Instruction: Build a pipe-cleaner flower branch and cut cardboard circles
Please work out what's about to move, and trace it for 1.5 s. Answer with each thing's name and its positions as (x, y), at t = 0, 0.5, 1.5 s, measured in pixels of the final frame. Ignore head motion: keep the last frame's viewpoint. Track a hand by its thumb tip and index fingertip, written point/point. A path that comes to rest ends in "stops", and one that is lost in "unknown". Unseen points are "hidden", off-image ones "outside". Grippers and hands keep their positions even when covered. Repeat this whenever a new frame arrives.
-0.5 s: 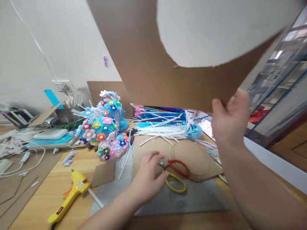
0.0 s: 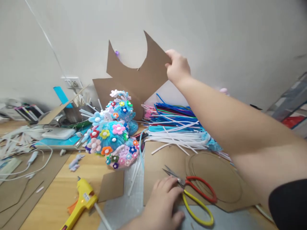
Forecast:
large cardboard sheet with a round cutout: (139, 80) (131, 80) (141, 100)
left hand: (183, 221)/(187, 192) (183, 217)/(185, 191) (184, 209)/(181, 182)
right hand: (168, 66)/(164, 57) (159, 59)/(156, 52) (157, 120)/(158, 121)

